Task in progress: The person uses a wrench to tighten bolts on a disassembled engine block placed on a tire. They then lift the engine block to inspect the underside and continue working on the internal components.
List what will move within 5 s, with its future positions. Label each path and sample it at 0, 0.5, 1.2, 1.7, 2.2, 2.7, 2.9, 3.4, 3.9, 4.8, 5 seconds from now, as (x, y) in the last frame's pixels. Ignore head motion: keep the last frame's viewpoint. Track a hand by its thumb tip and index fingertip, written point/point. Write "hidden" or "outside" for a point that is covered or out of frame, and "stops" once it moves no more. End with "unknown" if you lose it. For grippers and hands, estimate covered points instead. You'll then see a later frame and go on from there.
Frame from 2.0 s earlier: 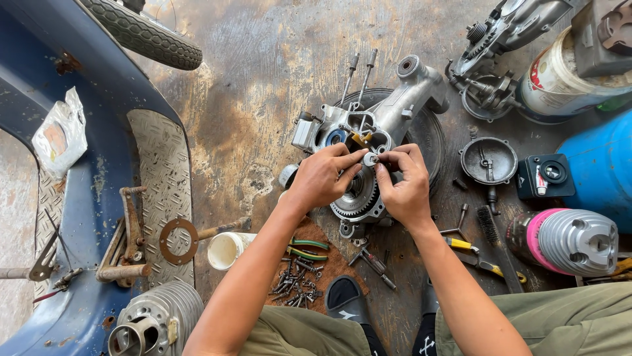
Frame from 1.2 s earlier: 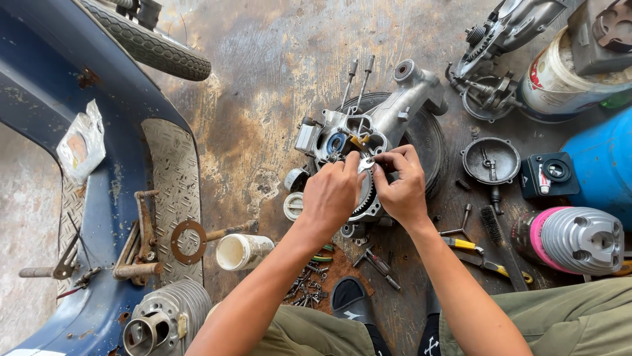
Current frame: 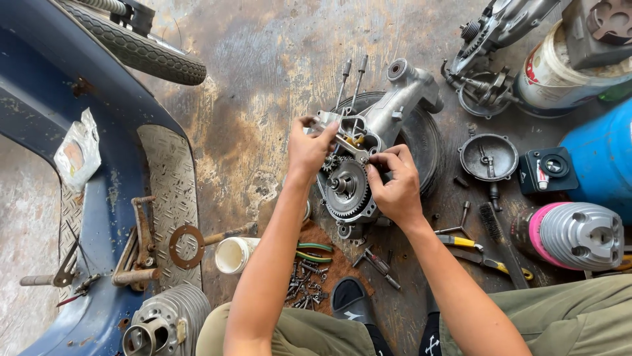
small silver wrench: (339, 139) (333, 171) (356, 127) (343, 153) (366, 157) (358, 154) (363, 157) (361, 154) (360, 158) stops
left hand: (334, 123)/(317, 119) (328, 182)/(325, 171) (361, 104)/(354, 102) (354, 165)/(354, 153) (368, 163)/(356, 155) (368, 165)/(361, 151) (364, 164)/(355, 160) (364, 160)/(352, 158) (362, 164)/(360, 154) (363, 174)/(361, 158) (366, 172)/(361, 158)
right hand: (368, 166)/(371, 160) (370, 166)/(370, 162) (371, 163)/(372, 160) (368, 165)/(369, 160) (369, 164)/(371, 160) (370, 163)/(370, 158) (369, 163)/(372, 159) (369, 165)/(371, 160) (379, 178)/(383, 153) (380, 170)/(376, 157) (382, 172)/(378, 160)

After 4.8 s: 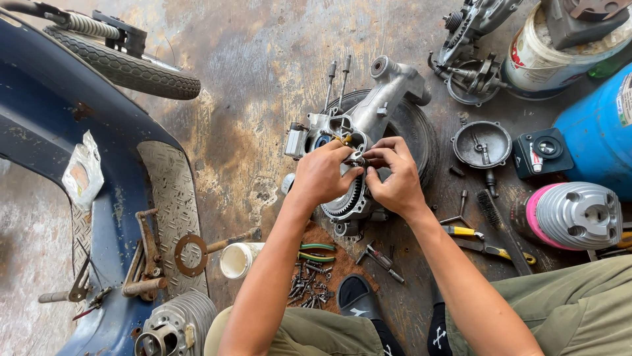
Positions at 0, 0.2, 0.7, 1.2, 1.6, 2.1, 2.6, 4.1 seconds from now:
left hand: (355, 172)/(352, 156) (357, 170)/(352, 156) (357, 168)/(352, 156) (359, 170)/(352, 154) (350, 166)/(348, 157) (347, 162)/(344, 156) (349, 159)/(344, 158) (346, 165)/(343, 157)

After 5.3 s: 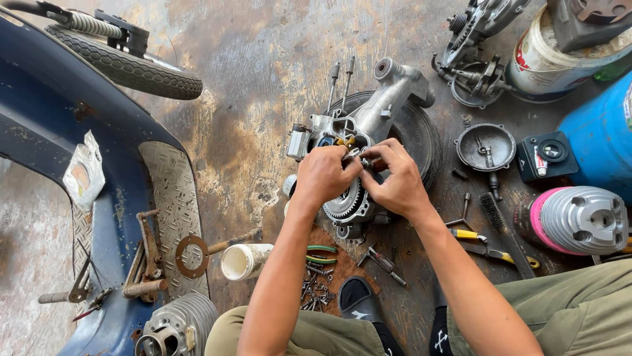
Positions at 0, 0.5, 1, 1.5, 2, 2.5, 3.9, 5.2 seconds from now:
left hand: (356, 163)/(342, 167) (350, 158)/(347, 159) (361, 154)/(355, 158) (355, 161)/(354, 157) (357, 167)/(355, 158) (362, 170)/(358, 155) (353, 168)/(352, 160) (357, 169)/(351, 163)
right hand: (360, 170)/(362, 155) (360, 171)/(362, 154) (362, 154)/(365, 150) (382, 153)/(382, 149) (376, 161)/(376, 154) (374, 166)/(376, 155) (380, 170)/(378, 157) (381, 170)/(380, 158)

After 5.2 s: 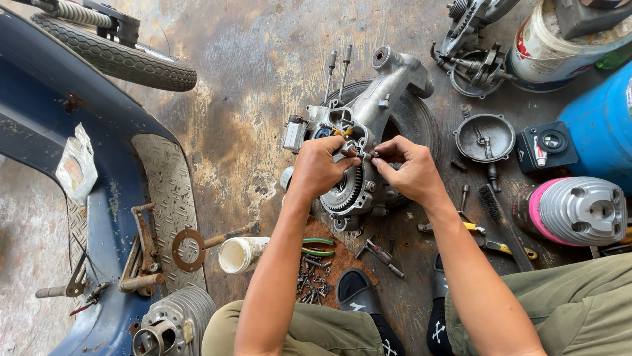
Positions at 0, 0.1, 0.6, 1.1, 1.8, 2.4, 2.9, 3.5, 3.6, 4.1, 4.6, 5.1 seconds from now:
small silver wrench: (341, 154) (340, 154) (339, 155) (340, 159) (345, 149) (328, 148) (331, 151) (328, 150) (329, 150) (332, 153) stops
left hand: (355, 163)/(349, 157) (356, 163)/(350, 157) (355, 161)/(351, 159) (352, 160)/(359, 151) (362, 155)/(364, 143) (346, 149)/(352, 143) (349, 152)/(351, 145) (353, 156)/(346, 149) (351, 156)/(348, 150) (352, 155)/(354, 147) (346, 157)/(356, 146) (352, 158)/(355, 127)
right hand: (379, 163)/(379, 151) (379, 163)/(378, 151) (378, 164)/(378, 152) (377, 164)/(376, 152) (371, 159)/(371, 147) (372, 153)/(368, 143) stops

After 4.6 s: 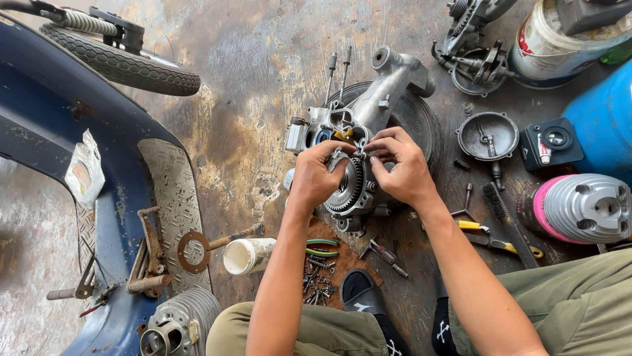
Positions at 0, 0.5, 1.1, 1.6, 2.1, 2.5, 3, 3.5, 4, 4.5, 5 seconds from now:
small silver wrench: (334, 159) (335, 159) (342, 155) (349, 151) (335, 154) (342, 153) (345, 154) (347, 155) (276, 149) (344, 173) (356, 165)
left hand: (346, 161)/(356, 149) (352, 161)/(354, 130) (361, 161)/(357, 141) (366, 164)/(355, 145) (351, 163)/(344, 136) (367, 159)/(346, 138) (353, 167)/(349, 132) (362, 160)/(351, 155) (284, 143)/(299, 142) (363, 175)/(354, 172) (367, 171)/(366, 168)
right hand: (374, 157)/(367, 148) (375, 157)/(369, 149) (378, 157)/(369, 148) (384, 158)/(369, 147) (387, 161)/(370, 147) (393, 162)/(373, 143) (393, 162)/(374, 143) (392, 163)/(374, 144) (418, 158)/(405, 143) (388, 167)/(387, 159) (388, 171)/(388, 161)

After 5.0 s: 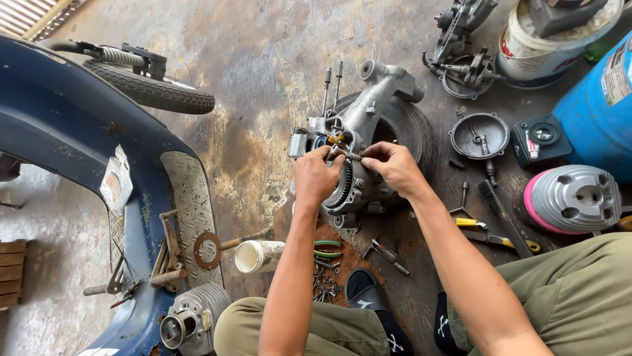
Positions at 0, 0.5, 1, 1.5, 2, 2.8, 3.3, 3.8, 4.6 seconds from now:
small silver wrench: (332, 154) (327, 156) (335, 156) (338, 159) (337, 158) (288, 180) (286, 187) (300, 185) (319, 239)
left hand: (341, 158)/(341, 157) (337, 156)/(338, 153) (339, 159)/(337, 154) (349, 160)/(343, 157) (343, 167)/(345, 145) (296, 174)/(301, 170) (290, 179)/(300, 189) (305, 182)/(312, 185) (333, 239)/(335, 243)
right hand: (363, 161)/(362, 153) (369, 163)/(361, 159) (368, 166)/(362, 161) (371, 167)/(362, 163) (373, 168)/(361, 163) (371, 161)/(363, 154) (365, 143)/(366, 153) (368, 146)/(370, 153) (367, 153)/(366, 147)

